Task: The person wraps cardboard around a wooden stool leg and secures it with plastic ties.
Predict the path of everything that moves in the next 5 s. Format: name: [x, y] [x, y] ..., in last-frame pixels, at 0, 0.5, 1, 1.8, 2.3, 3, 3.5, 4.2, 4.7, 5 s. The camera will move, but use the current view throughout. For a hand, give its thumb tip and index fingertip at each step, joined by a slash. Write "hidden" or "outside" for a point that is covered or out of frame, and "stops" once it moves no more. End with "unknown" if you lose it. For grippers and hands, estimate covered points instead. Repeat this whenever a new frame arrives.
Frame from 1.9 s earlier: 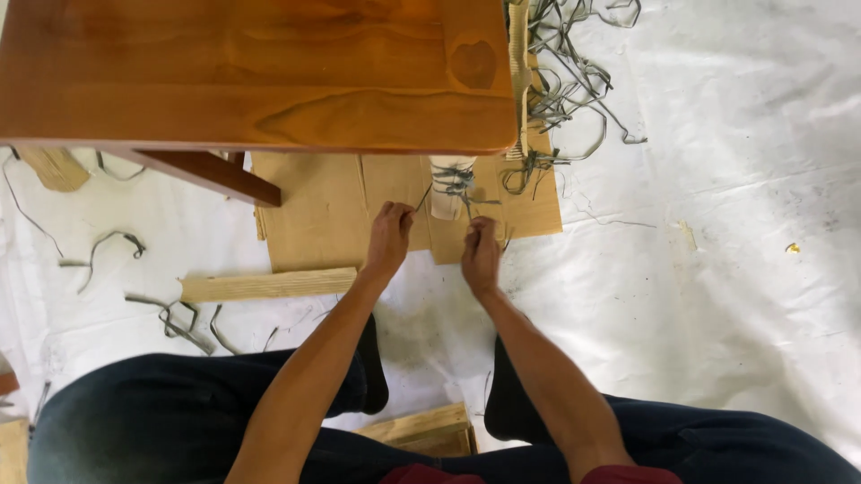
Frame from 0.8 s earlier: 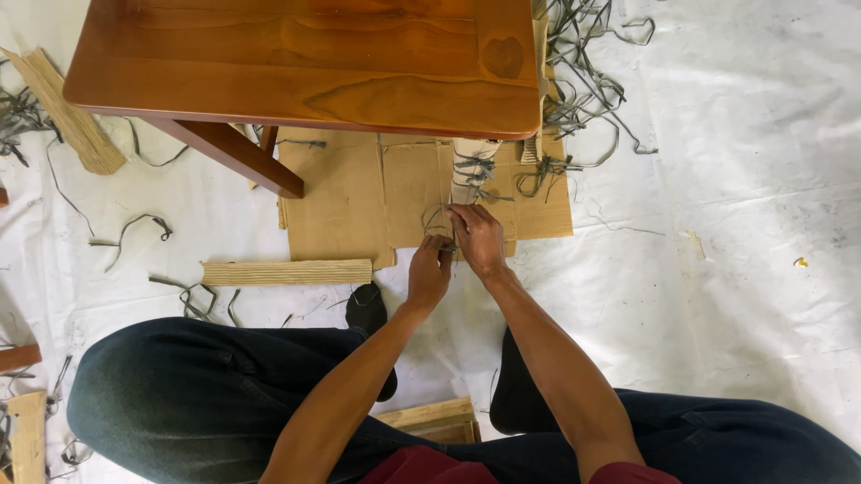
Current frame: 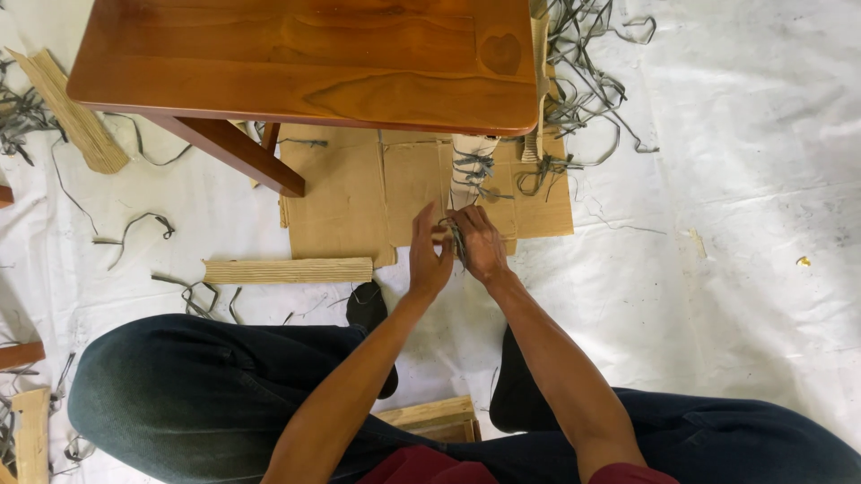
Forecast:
grey plastic tie: [452, 231] [449, 220] [444, 220] [453, 237] [403, 264] [443, 220] [543, 174] [494, 190] [462, 200] [453, 216]
left hand: [449, 238]/[435, 203] [433, 213]/[440, 214] [412, 214]/[421, 210] [411, 214]/[392, 198] [410, 217]/[424, 228] [459, 225]/[453, 232] [438, 198]/[436, 212] [447, 189]/[446, 177] [441, 214]/[435, 218] [447, 241]/[441, 251]
right hand: [463, 237]/[449, 211] [456, 229]/[450, 207] [459, 225]/[457, 207] [458, 242]/[457, 232] [401, 286]/[389, 264] [451, 205]/[456, 224] [642, 148]/[631, 141] [495, 201]/[496, 181] [472, 243]/[472, 240] [463, 232]/[464, 229]

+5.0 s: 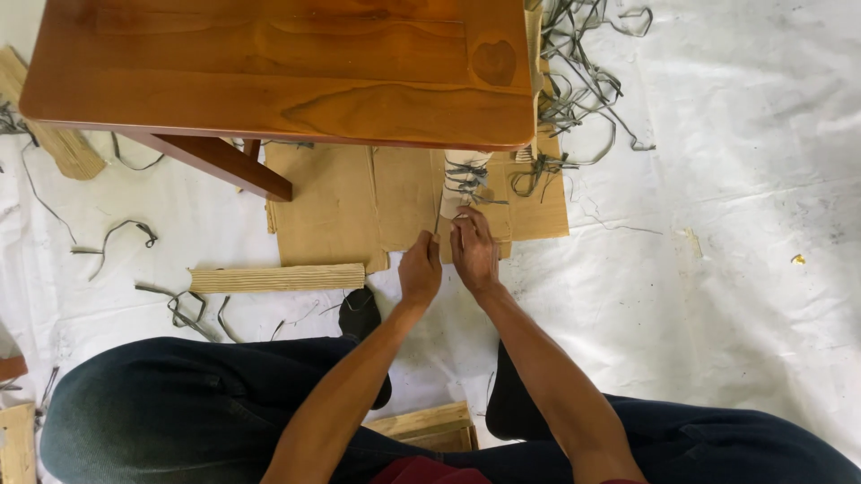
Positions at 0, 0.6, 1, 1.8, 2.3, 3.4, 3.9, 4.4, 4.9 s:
grey plastic tie: [443, 208] [441, 224] [442, 227] hidden hidden [433, 195] [485, 216] [467, 219] [463, 192]
left hand: [437, 234]/[431, 244] [455, 272]/[453, 270] [429, 229]/[440, 229] [396, 166]/[403, 168] [404, 159]/[410, 159] [399, 186]/[414, 187] [406, 151]/[410, 152] [362, 157]/[363, 150] [432, 175]/[432, 175]
right hand: [452, 225]/[454, 223] [445, 218]/[440, 227] [446, 217]/[440, 226] [481, 162]/[478, 165] [503, 136]/[487, 133] [454, 210]/[443, 207] [513, 181]/[515, 192] [480, 202]/[477, 203] [452, 207]/[452, 207]

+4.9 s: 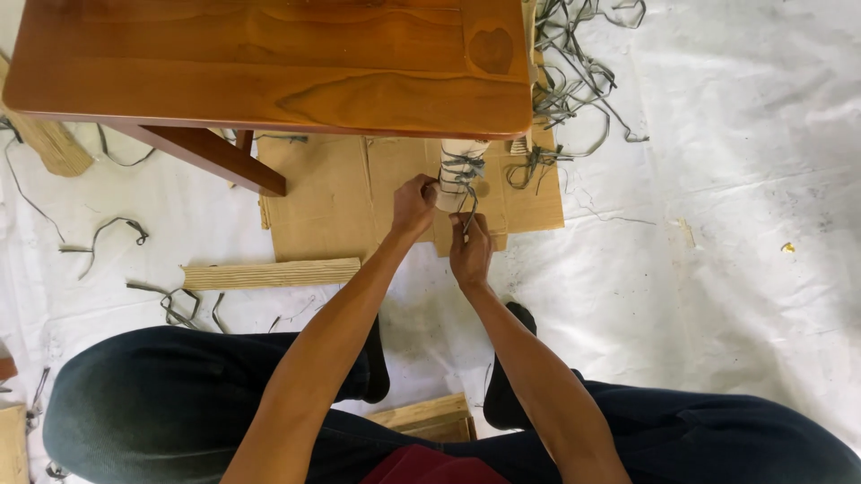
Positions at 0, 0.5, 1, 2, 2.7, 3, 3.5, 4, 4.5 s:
grey plastic tie: [465, 202] [448, 194] [444, 195] [446, 185] [455, 193] stops
left hand: [434, 184]/[434, 183] [425, 194]/[424, 195] [431, 214]/[431, 211] [435, 203]/[443, 192] [441, 193]/[444, 197] [421, 189]/[426, 190] [408, 192]/[416, 190] [414, 194]/[419, 194] [445, 195]/[442, 196]
right hand: [456, 217]/[455, 217] [443, 219]/[445, 218] [455, 208]/[454, 200] [451, 211]/[447, 199] [460, 200]/[461, 201] [478, 187]/[478, 193] [508, 203]/[518, 206] [464, 196]/[470, 198] [474, 189]/[466, 198]

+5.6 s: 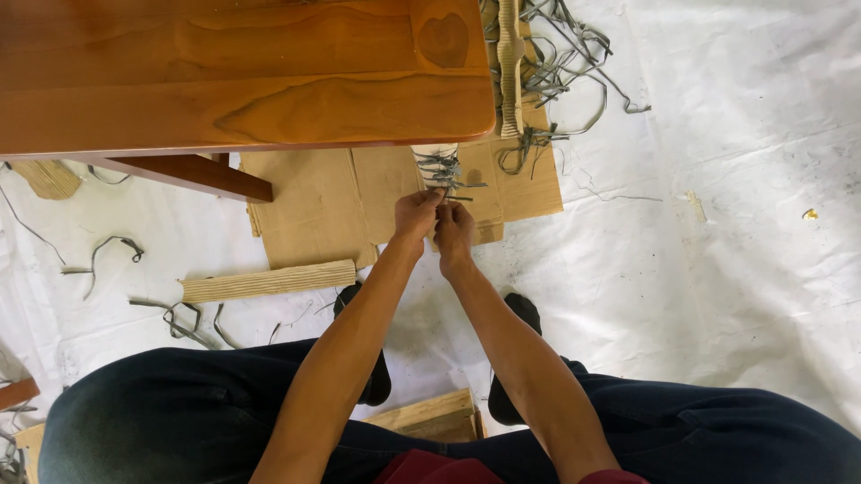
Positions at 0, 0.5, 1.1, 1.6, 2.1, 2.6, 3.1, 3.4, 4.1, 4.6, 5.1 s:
grey plastic tie: [449, 196] [448, 194] [445, 187] [445, 185] [446, 185] [426, 176] stops
corrugated cardboard strip: [269, 281] [269, 281] [269, 281] [269, 281] [269, 281] [269, 281] [249, 278] [225, 293] [234, 309] stops
varnished wooden stool: [233, 59] [233, 59] [233, 59] [233, 59] [233, 59] [233, 59] [233, 59] [233, 59] [192, 8] [181, 31] [215, 36]
left hand: [441, 191]/[444, 199] [441, 191]/[444, 200] [440, 191]/[436, 192] [438, 196]/[437, 190] [432, 190]/[429, 187] [379, 211]/[370, 203] [380, 268]/[362, 247] [353, 222]/[317, 215] outside [34, 65]/outside [57, 137]/outside
right hand: [444, 200]/[436, 209] [450, 198]/[441, 205] [452, 193]/[445, 196] [454, 185]/[441, 199] [466, 182]/[453, 192] [486, 189]/[474, 195] [473, 193]/[468, 193] [504, 149]/[498, 148] outside outside [529, 193]/[529, 171]

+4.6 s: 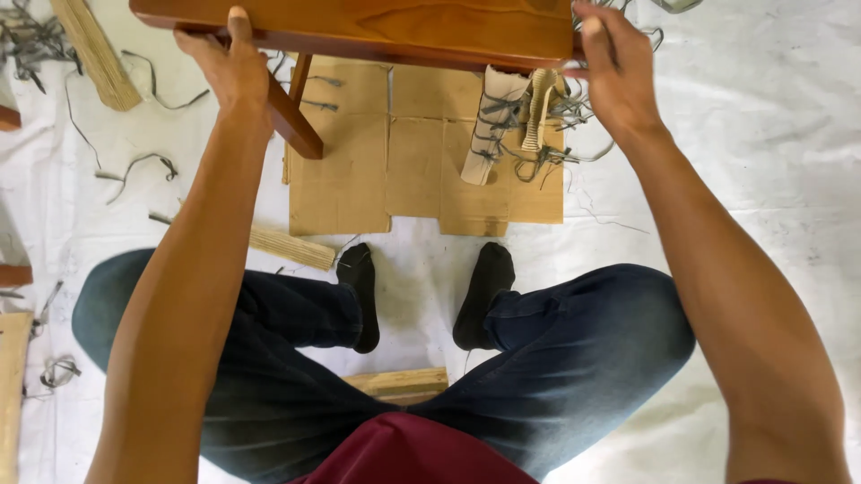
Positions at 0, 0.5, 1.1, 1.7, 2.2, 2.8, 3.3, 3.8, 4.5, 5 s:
grey plastic tie: [542, 159] [542, 159] [589, 169] [539, 209] [523, 218] [528, 208] [530, 206] [515, 208] [511, 202] [512, 200]
varnished wooden stool: [357, 13] [375, 23] [477, 42] stops
left hand: [237, 15]/[180, 14] [237, 66]/[178, 52] [391, 177]/[387, 162] [476, 198]/[474, 184] [468, 210]/[468, 194] [472, 203]/[473, 204] [468, 205]/[464, 212] [493, 229]/[492, 233] [493, 235]/[488, 237] [498, 235]/[499, 237]
right hand: [593, 20]/[575, 4] [552, 213]/[555, 195] [582, 186]/[579, 190] [504, 203]/[509, 187] [502, 210]/[512, 192] [518, 231]/[513, 233] [522, 232]/[517, 238] [505, 242]/[505, 241] [513, 230]/[511, 217] [507, 228]/[506, 214]

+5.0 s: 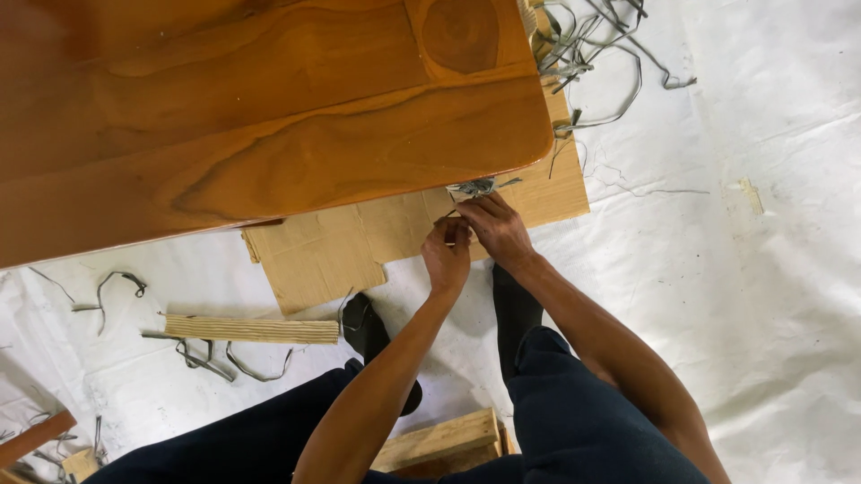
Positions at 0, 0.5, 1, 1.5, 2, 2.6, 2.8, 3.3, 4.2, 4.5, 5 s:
grey plastic tie: [452, 211] [456, 206] [462, 198] [458, 204] [448, 207] [446, 203] [448, 205] [452, 200] [460, 193] [463, 191] [458, 185]
left hand: [462, 226]/[464, 226] [453, 216]/[451, 215] [461, 208]/[457, 206] [445, 211]/[454, 224] [418, 218]/[430, 212] [459, 225]/[462, 221] [459, 224]/[460, 223] [452, 210]/[450, 207] [461, 203]/[457, 204] [464, 189]/[462, 196] [436, 193]/[435, 201]
right hand: [469, 218]/[462, 205] [473, 220]/[469, 214] [483, 212]/[476, 205] [478, 200]/[483, 195] [467, 209]/[468, 202] [471, 213]/[457, 197] [469, 218]/[453, 199] [460, 210]/[458, 199] [471, 209]/[469, 201] [473, 204]/[469, 196] [483, 179]/[480, 179]

